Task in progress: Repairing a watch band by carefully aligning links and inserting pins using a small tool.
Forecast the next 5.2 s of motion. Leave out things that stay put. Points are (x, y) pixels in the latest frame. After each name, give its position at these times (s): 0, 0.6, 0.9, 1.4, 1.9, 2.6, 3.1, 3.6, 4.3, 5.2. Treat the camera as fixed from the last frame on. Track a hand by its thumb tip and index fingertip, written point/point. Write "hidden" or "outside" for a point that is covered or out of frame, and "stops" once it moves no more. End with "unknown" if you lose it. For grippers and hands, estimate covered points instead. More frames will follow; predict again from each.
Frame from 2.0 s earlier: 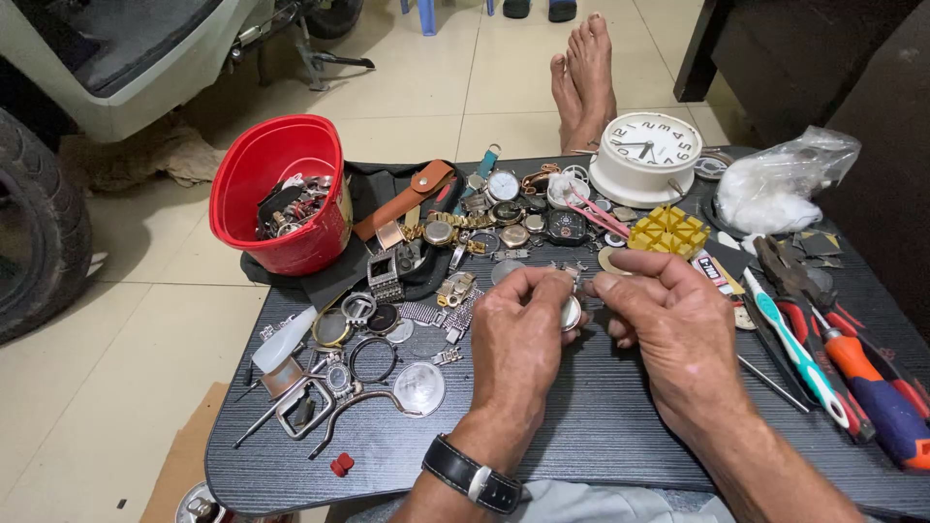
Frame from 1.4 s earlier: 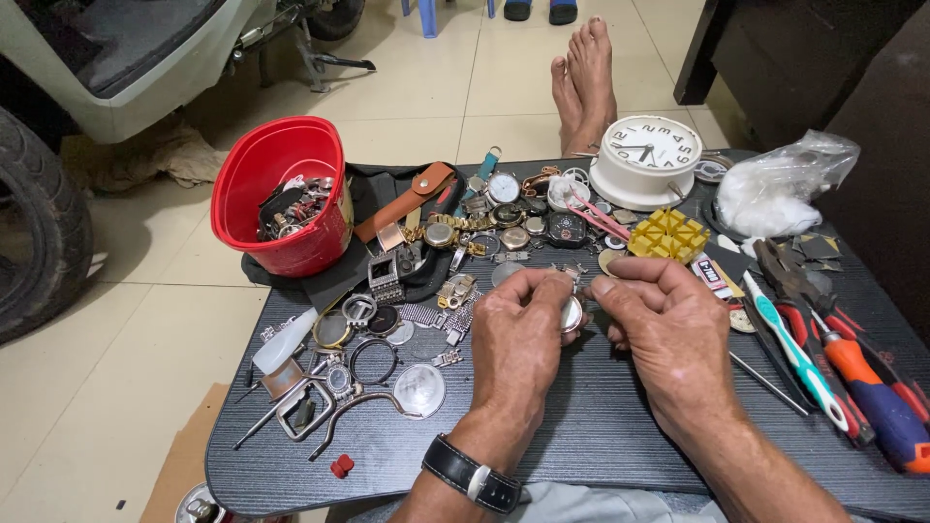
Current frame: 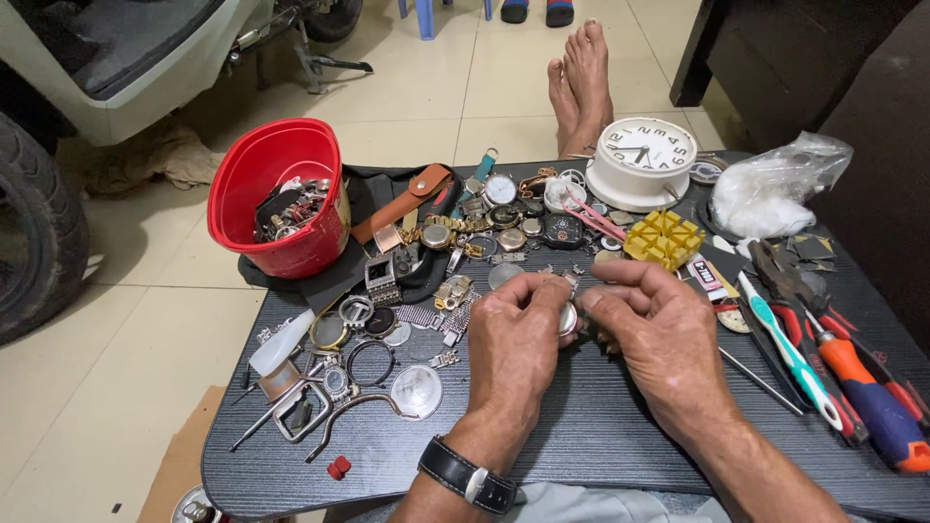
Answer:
small metal hammer: (747, 372) (747, 372) (747, 372) (747, 372) (747, 372) (747, 372) (690, 325) (658, 302) (645, 298) (615, 318)
left hand: (562, 285)/(574, 292) (577, 301)/(583, 318) (564, 304)/(570, 321) (568, 301)/(577, 313) (560, 299)/(574, 317) (583, 341)/(583, 316) (577, 319)/(568, 318) (574, 323)/(566, 321) (570, 325)/(561, 316) (559, 323)/(546, 259)
right hand: (591, 306)/(591, 274) (602, 320)/(609, 280) (596, 320)/(606, 282) (586, 317)/(582, 301) (583, 315)/(574, 282) (598, 308)/(591, 310) (662, 310)/(681, 313) (674, 322)/(687, 335) (661, 318)/(674, 327) (636, 342)/(626, 330)

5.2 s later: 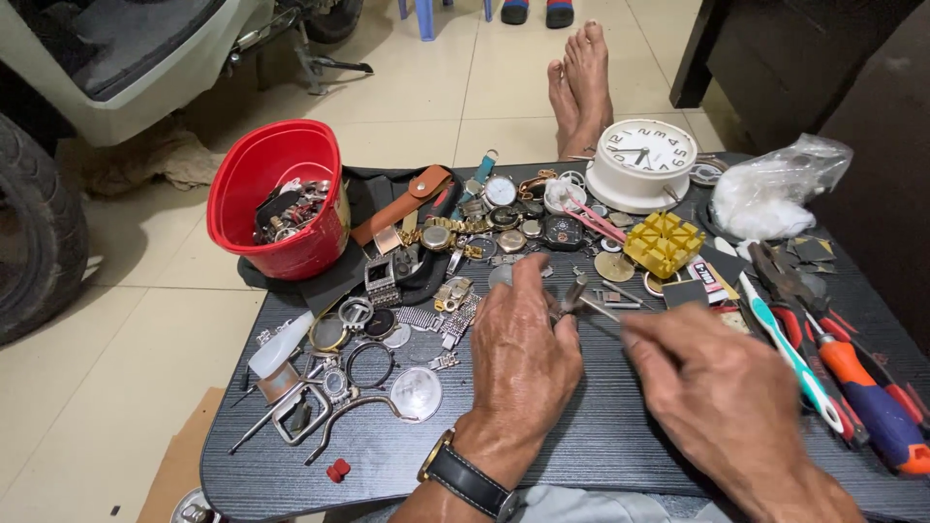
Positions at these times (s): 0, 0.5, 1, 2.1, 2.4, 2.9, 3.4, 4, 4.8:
silver wristwatch with metal band: (559, 308) (560, 312) (564, 313) (565, 311) (566, 310) (564, 310) (582, 308) (592, 313) (606, 321)
small metal hammer: (616, 318) (616, 319) (623, 316) (627, 306) (632, 299) (629, 298) (688, 297) (695, 316) (764, 351)
left hand: (559, 323)/(546, 258) (561, 327)/(546, 260) (561, 326)/(546, 258) (566, 321)/(552, 269) (565, 324)/(550, 266) (564, 326)/(549, 264) (573, 314)/(571, 316) (568, 304)/(564, 304) (604, 339)/(596, 342)
right hand: (637, 342)/(627, 330) (636, 344)/(627, 333) (638, 339)/(632, 324) (641, 335)/(638, 320) (648, 332)/(643, 317) (647, 330)/(642, 315) (706, 318)/(708, 308) (712, 332)/(708, 323) (622, 316)/(604, 297)

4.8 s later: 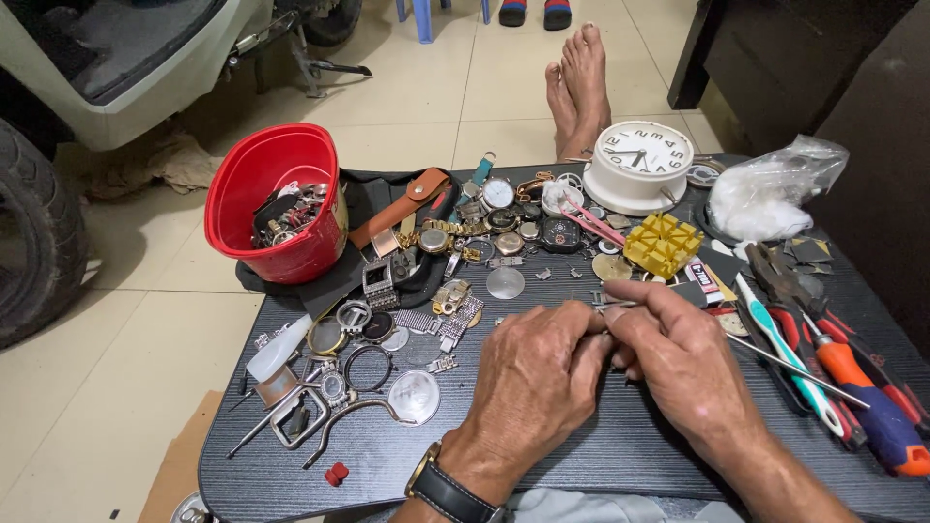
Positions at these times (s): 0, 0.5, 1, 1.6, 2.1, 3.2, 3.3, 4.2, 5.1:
silver wristwatch with metal band: (604, 323) (595, 325) (574, 320) (568, 316) hidden hidden hidden (571, 301) hidden
small silver band link: (575, 273) (575, 273) (575, 273) (575, 273) hidden hidden hidden (576, 296) hidden
left hand: (602, 341)/(594, 344) (584, 335)/(583, 337) (580, 333)/(559, 291) (584, 327)/(571, 306) (544, 297)/(555, 302) (546, 300)/(555, 303) (545, 299)/(556, 304) (556, 306)/(564, 312) (556, 306)/(566, 313)
right hand: (620, 318)/(603, 299) (624, 315)/(601, 309) (599, 309)/(594, 293) (595, 307)/(588, 285) (596, 270)/(592, 270) (589, 272)/(589, 272) (590, 269)/(590, 262) (580, 303)/(573, 284) (580, 306)/(596, 260)

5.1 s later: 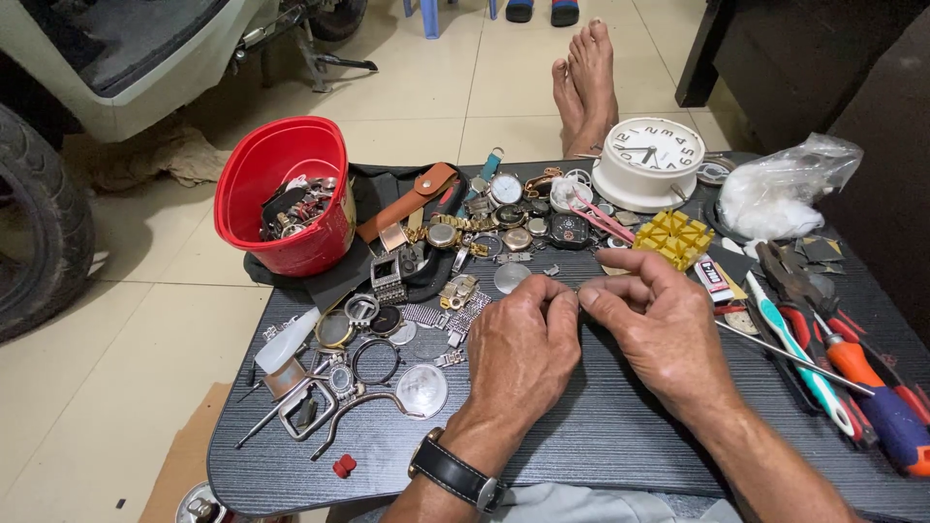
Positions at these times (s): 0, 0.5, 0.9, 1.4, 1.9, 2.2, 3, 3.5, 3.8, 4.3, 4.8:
silver wristwatch with metal band: hidden hidden hidden hidden (549, 295) (543, 289) (561, 328) (564, 342) (563, 331) (554, 340) (566, 356)
left hand: (562, 299)/(571, 306) (566, 300)/(570, 309) (564, 297)/(565, 314) (559, 289)/(562, 301) (510, 233)/(524, 240) (491, 238)/(506, 248) (546, 254)/(551, 270) (541, 271)/(555, 278) (525, 275)/(532, 255) (512, 310)/(529, 283) (532, 303)/(542, 300)
right hand: (586, 300)/(602, 254) (585, 303)/(604, 251) (589, 311)/(596, 250) (582, 294)/(573, 285) (562, 339)/(550, 292) (583, 337)/(567, 286) (583, 263)/(564, 260) (577, 257)/(570, 258) (590, 266)/(592, 248) (612, 276)/(596, 250) (636, 308)/(625, 289)

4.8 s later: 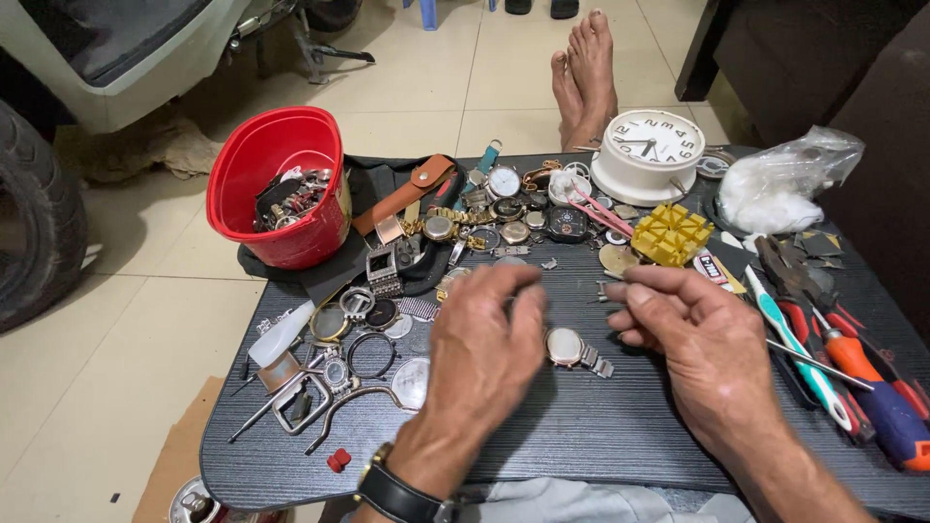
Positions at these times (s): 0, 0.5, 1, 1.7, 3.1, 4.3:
silver wristwatch with metal band: (565, 346) (590, 349) (583, 341) (574, 330) (604, 310) (600, 305)
left hand: (531, 293)/(541, 290) (589, 362)/(593, 342) (583, 312)/(584, 321) (587, 291)/(592, 299) (600, 302)/(596, 312) (587, 295)/(592, 305)
right hand: (636, 297)/(625, 279) (634, 303)/(629, 278) (653, 300)/(650, 286) (636, 296)/(628, 279) (619, 294)/(590, 272) (615, 294)/(607, 281)

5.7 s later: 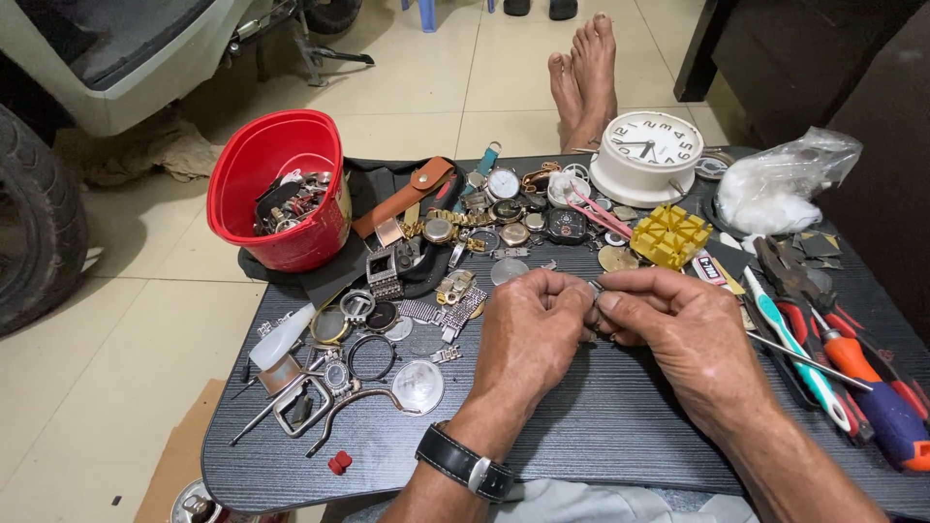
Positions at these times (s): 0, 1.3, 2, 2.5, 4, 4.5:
silver wristwatch with metal band: (593, 308) (552, 316) (582, 303) (588, 304) (582, 299) (581, 300)
small silver band link: (548, 264) hidden (585, 284) stops
left hand: (583, 295)/(590, 308) (528, 277)/(542, 277) (565, 293)/(578, 298) stops
right hand: (610, 308)/(601, 287) (562, 267)/(563, 266) (591, 294)/(596, 275) (593, 279)/(593, 265) (598, 289)/(591, 267) (595, 290)/(590, 269)

